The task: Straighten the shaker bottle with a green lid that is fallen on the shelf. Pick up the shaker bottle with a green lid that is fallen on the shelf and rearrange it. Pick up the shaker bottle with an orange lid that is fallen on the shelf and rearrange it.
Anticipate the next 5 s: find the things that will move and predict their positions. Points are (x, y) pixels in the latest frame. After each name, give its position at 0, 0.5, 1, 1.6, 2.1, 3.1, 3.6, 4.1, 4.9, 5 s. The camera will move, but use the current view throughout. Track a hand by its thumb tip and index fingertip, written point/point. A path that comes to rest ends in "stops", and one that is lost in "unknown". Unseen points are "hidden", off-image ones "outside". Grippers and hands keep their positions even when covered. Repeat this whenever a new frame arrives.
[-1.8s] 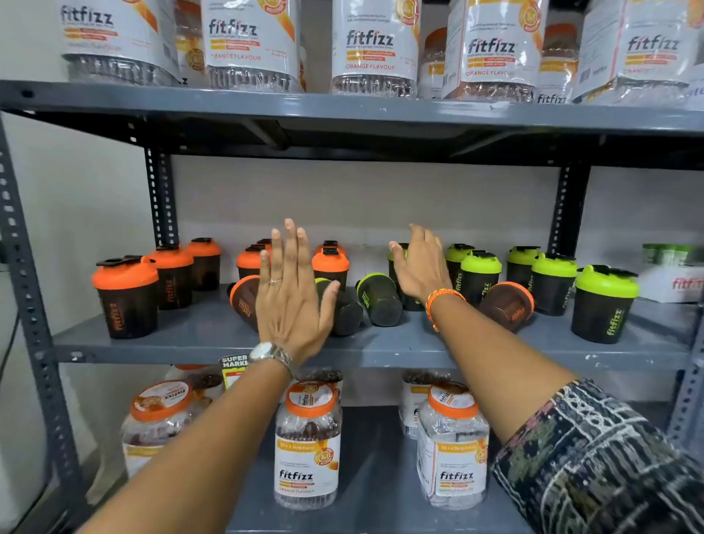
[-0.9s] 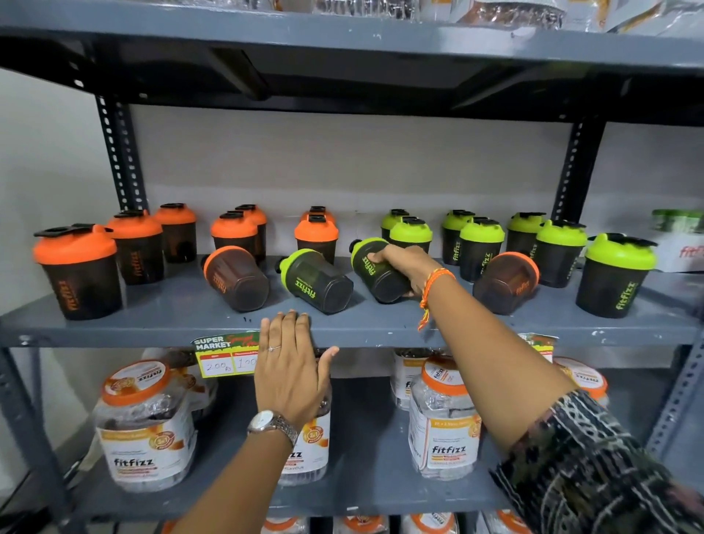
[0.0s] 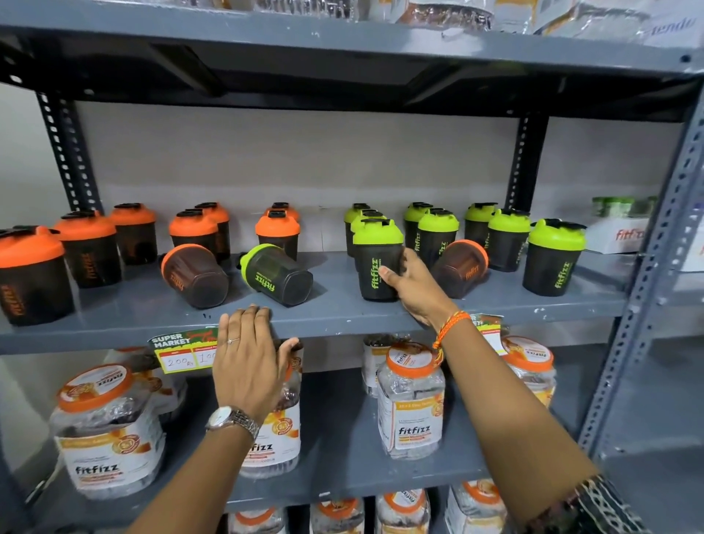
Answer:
black shaker bottle with green lid: (276, 275) (276, 275) (276, 275) (277, 273) (276, 274) (503, 233) (501, 266) (497, 266) (506, 266) (506, 266)
left hand: (289, 337)/(260, 318) (289, 336)/(261, 319) (289, 335)/(261, 320) (285, 338)/(264, 315) (281, 338)/(262, 316) (353, 328)/(327, 306) (350, 327)/(327, 311) (349, 328)/(328, 311) (348, 333)/(327, 311) (348, 334)/(328, 311)
right hand: (379, 270)/(385, 254) (392, 282)/(398, 253) (398, 277)/(425, 244) (277, 247)/(294, 262) (253, 261)/(276, 264) (502, 239)/(508, 221) (500, 265)/(511, 253) (508, 269)/(534, 260) (434, 246)/(450, 275) (436, 245)/(454, 272)

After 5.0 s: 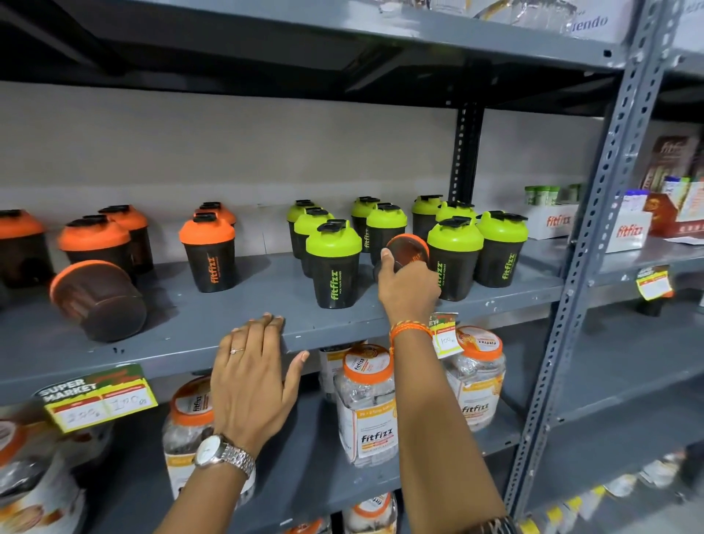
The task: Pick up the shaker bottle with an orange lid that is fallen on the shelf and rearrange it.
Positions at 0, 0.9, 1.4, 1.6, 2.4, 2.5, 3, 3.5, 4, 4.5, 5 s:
black shaker bottle with orange lid: (405, 257) (405, 259) (280, 251) (223, 267) (220, 274) stops
black shaker bottle with orange lid: (99, 299) (99, 299) (99, 299) (99, 299) (99, 299) (99, 299) (91, 304) (91, 304) (46, 279) (51, 294) (42, 294)
left hand: (298, 351)/(274, 326) (298, 351)/(272, 328) (178, 371)/(158, 350) (95, 385)/(79, 366) (73, 394)/(62, 368) (70, 392)/(62, 367) outside outside outside outside outside
right hand: (387, 245)/(407, 271) (405, 258)/(421, 278) (236, 292)/(274, 278) (189, 312)/(231, 306) (185, 322)/(233, 308) (188, 329)/(235, 314) (47, 280)/(110, 274) (29, 287)/(83, 290) (34, 275)/(39, 272) (58, 303)/(64, 275) (194, 263)/(228, 242)

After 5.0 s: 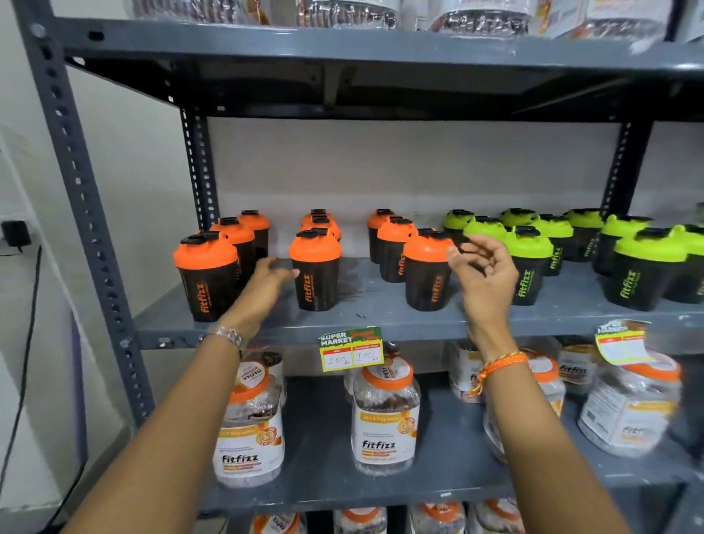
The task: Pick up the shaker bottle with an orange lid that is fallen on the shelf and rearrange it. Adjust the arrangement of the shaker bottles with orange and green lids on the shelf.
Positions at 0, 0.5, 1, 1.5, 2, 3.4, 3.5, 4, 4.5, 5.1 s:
black shaker bottle with green lid: (645, 269) (645, 269) (645, 269) (645, 269) (645, 269) (632, 268) (620, 268) (603, 265) stops
black shaker bottle with orange lid: (316, 270) (317, 269) (320, 270) (322, 272) (321, 273) (343, 273) stops
left hand: (297, 271)/(278, 258) (307, 305)/(310, 274) (308, 296)/(309, 269) (312, 298)/(313, 272) (308, 298)/(312, 272) (527, 307)/(485, 261) (532, 305)/(493, 264) (537, 302)/(502, 275) stops
right hand: (447, 253)/(466, 238) (428, 255)/(421, 253) (431, 252)/(419, 252) (430, 257)/(419, 255) (425, 252)/(416, 254) (628, 297)/(647, 276) (620, 296)/(636, 275) (628, 296)/(616, 269) (625, 295)/(612, 271) (631, 298)/(617, 269)

